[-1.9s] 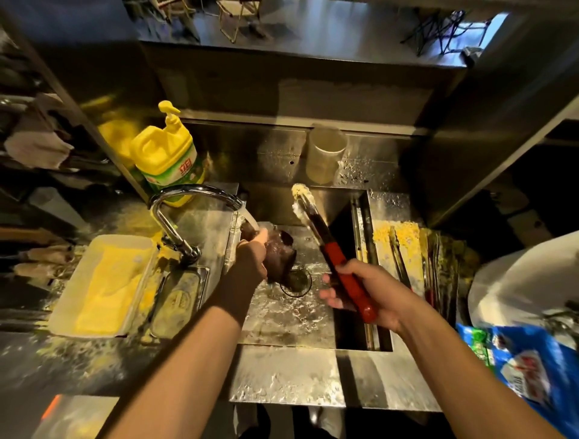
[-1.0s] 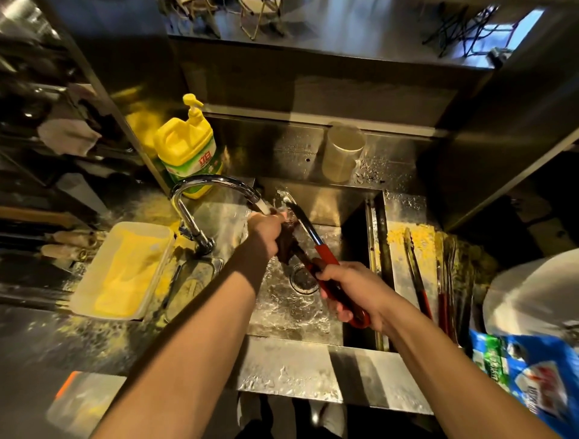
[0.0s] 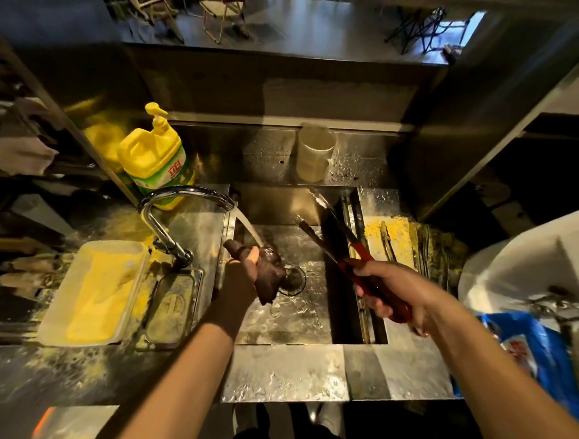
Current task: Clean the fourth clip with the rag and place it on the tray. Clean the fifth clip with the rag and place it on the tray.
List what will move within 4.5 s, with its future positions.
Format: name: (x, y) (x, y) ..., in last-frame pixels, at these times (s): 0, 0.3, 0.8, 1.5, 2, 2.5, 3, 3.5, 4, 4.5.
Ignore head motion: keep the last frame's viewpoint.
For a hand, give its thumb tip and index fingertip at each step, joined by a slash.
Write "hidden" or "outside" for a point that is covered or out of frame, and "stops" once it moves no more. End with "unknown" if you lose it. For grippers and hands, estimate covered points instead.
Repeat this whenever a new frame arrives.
dark brown rag: (266, 271) (272, 285) (286, 288) outside outside hidden hidden outside outside (393, 333)
red-handled tongs: (351, 255) (329, 262) (338, 274) outside hidden hidden hidden hidden hidden hidden
left hand: (257, 250)/(254, 257) (268, 263)/(268, 265) (290, 265)/(289, 262) outside outside unknown
right hand: (353, 275)/(355, 288) (327, 279)/(330, 275) (341, 296)/(368, 265) outside unknown

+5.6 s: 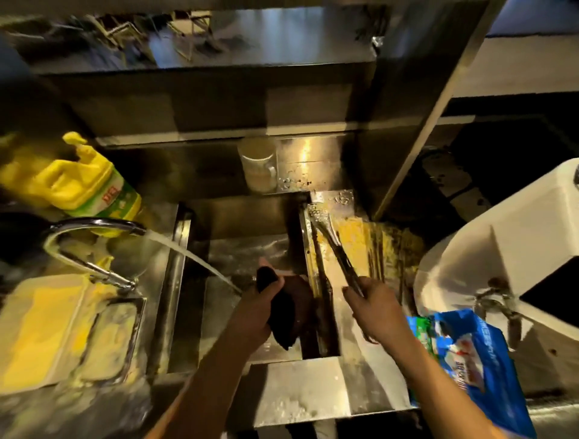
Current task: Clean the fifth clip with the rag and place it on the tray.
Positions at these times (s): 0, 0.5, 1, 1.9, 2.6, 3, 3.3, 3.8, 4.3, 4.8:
dark brown rag: (286, 306) (209, 288) (220, 266) (209, 271) (204, 281) (205, 277) (216, 262) (221, 269) (214, 284) (218, 297)
perforated steel tongs: (342, 262) (209, 268) (196, 266) (235, 265) (202, 271) (185, 280) (192, 269) (203, 275) (230, 271) (242, 271)
left hand: (283, 284)/(287, 284) (188, 261)/(208, 265) (216, 256)/(216, 252) (198, 248)/(196, 263) (183, 259)/(197, 259) (197, 258)/(198, 253) (209, 248)/(212, 247) (207, 254)/(205, 250) (204, 262)/(200, 272) (218, 274)/(217, 272)
right hand: (345, 288)/(345, 295) (231, 291)/(230, 292) (215, 291)/(220, 302) (256, 280)/(252, 292) (215, 301)/(217, 267) (214, 317)/(210, 317) (218, 305)/(214, 307) (232, 313)/(225, 303) (255, 303)/(253, 304) (269, 300)/(281, 264)

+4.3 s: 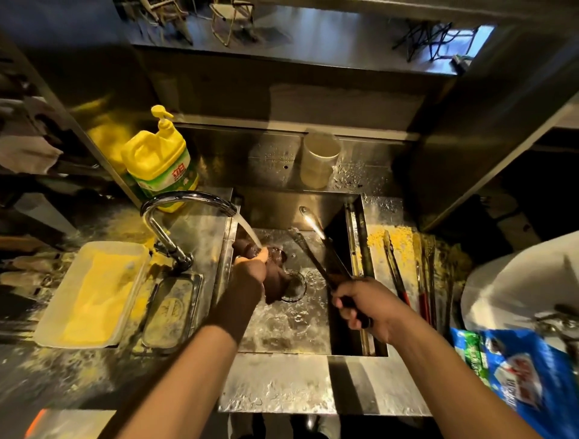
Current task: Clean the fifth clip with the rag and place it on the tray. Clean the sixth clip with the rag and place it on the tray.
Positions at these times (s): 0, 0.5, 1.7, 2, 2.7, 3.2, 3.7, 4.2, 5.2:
dark brown rag: (272, 272) (285, 284) outside outside outside outside (461, 356) (391, 309) (267, 260)
perforated steel tongs: (327, 262) (329, 264) outside hidden outside hidden hidden hidden hidden
red-handled tongs: (407, 276) (407, 276) (407, 276) (407, 276) (407, 276) (407, 276) (408, 281) (409, 286) (287, 259)
left hand: (268, 249)/(258, 258) (288, 263)/(283, 260) outside outside outside outside (463, 337)/(467, 331) (394, 291)/(399, 291) (273, 233)/(277, 239)
right hand: (334, 295)/(334, 296) (344, 295)/(357, 262) outside outside outside outside (517, 351)/(536, 373) (407, 314)/(418, 307) (289, 307)/(282, 291)

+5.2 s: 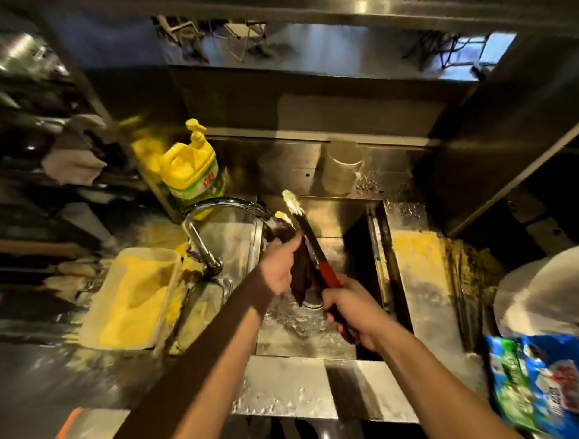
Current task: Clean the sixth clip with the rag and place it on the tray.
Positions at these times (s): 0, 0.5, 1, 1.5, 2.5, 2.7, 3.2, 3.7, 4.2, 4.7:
dark brown rag: (298, 264) (299, 256) (308, 254) (309, 274) (312, 264) (313, 258) (299, 274) (342, 281) outside outside
red-handled tongs: (318, 262) (319, 275) (343, 281) (362, 277) (335, 270) (335, 267) (370, 277) (396, 277) outside outside
left hand: (303, 238)/(307, 244) (295, 243)/(296, 239) (305, 235)/(297, 236) (293, 241)/(299, 244) (306, 245)/(306, 240) (310, 248)/(309, 242) (296, 253)/(299, 257) (347, 259)/(348, 260) outside outside
right hand: (325, 308)/(315, 294) (317, 313)/(319, 310) (350, 322)/(353, 317) (346, 303)/(356, 287) (334, 301)/(330, 292) (335, 301)/(333, 293) (365, 299)/(355, 290) (400, 304)/(411, 270) outside outside

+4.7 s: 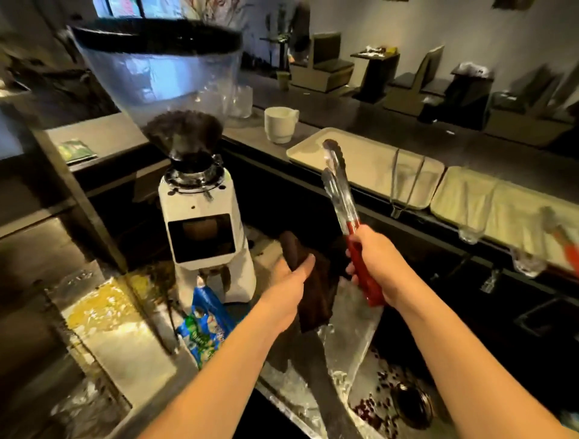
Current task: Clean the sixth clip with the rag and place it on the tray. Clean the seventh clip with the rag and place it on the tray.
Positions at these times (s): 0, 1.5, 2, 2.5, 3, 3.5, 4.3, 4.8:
dark brown rag: (315, 285) (225, 309) (76, 374) (95, 356) (8, 402) outside outside outside
red-handled tongs: (350, 224) (361, 168) stops
perforated steel tongs: (160, 302) (160, 302) (160, 302) (161, 301) (103, 312) outside outside outside
left hand: (313, 258)/(310, 255) (227, 294)/(229, 289) (68, 358)/(71, 349) (91, 333)/(89, 334) outside outside outside outside
right hand: (349, 234)/(343, 247) (239, 276)/(254, 284) (131, 329)/(145, 335) (155, 323)/(165, 316) (95, 335)/(104, 335) outside outside outside

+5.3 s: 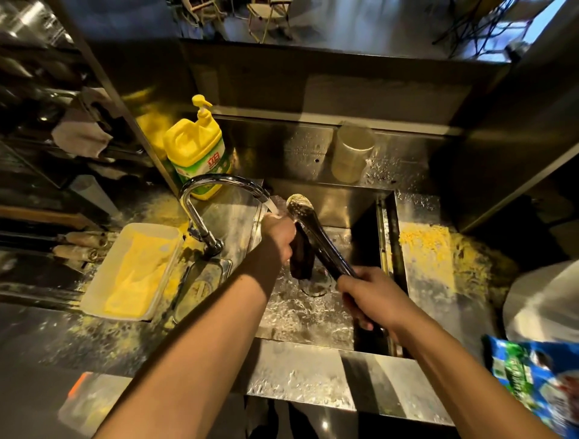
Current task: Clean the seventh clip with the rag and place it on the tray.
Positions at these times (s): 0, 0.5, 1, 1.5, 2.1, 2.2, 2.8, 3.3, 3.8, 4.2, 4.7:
dark brown rag: (301, 252) (309, 253) (309, 253) (311, 252) (296, 244) (297, 251) (316, 259) (469, 306) outside outside outside
perforated steel tongs: (326, 251) (344, 253) (334, 257) (331, 254) (367, 256) (370, 255) (363, 241) (567, 307) outside hidden outside
left hand: (294, 218)/(292, 213) (294, 219)/(304, 223) (310, 238)/(307, 229) (307, 239)/(311, 227) (290, 219)/(288, 223) (291, 227)/(289, 230) (321, 232)/(320, 232) (492, 276)/(483, 276) outside outside outside
right hand: (334, 283)/(335, 291) (341, 276)/(345, 260) (339, 289)/(337, 287) (333, 287)/(332, 286) (369, 283)/(366, 281) (363, 268)/(360, 276) (368, 265)/(393, 236) (554, 342)/(553, 331) outside unknown

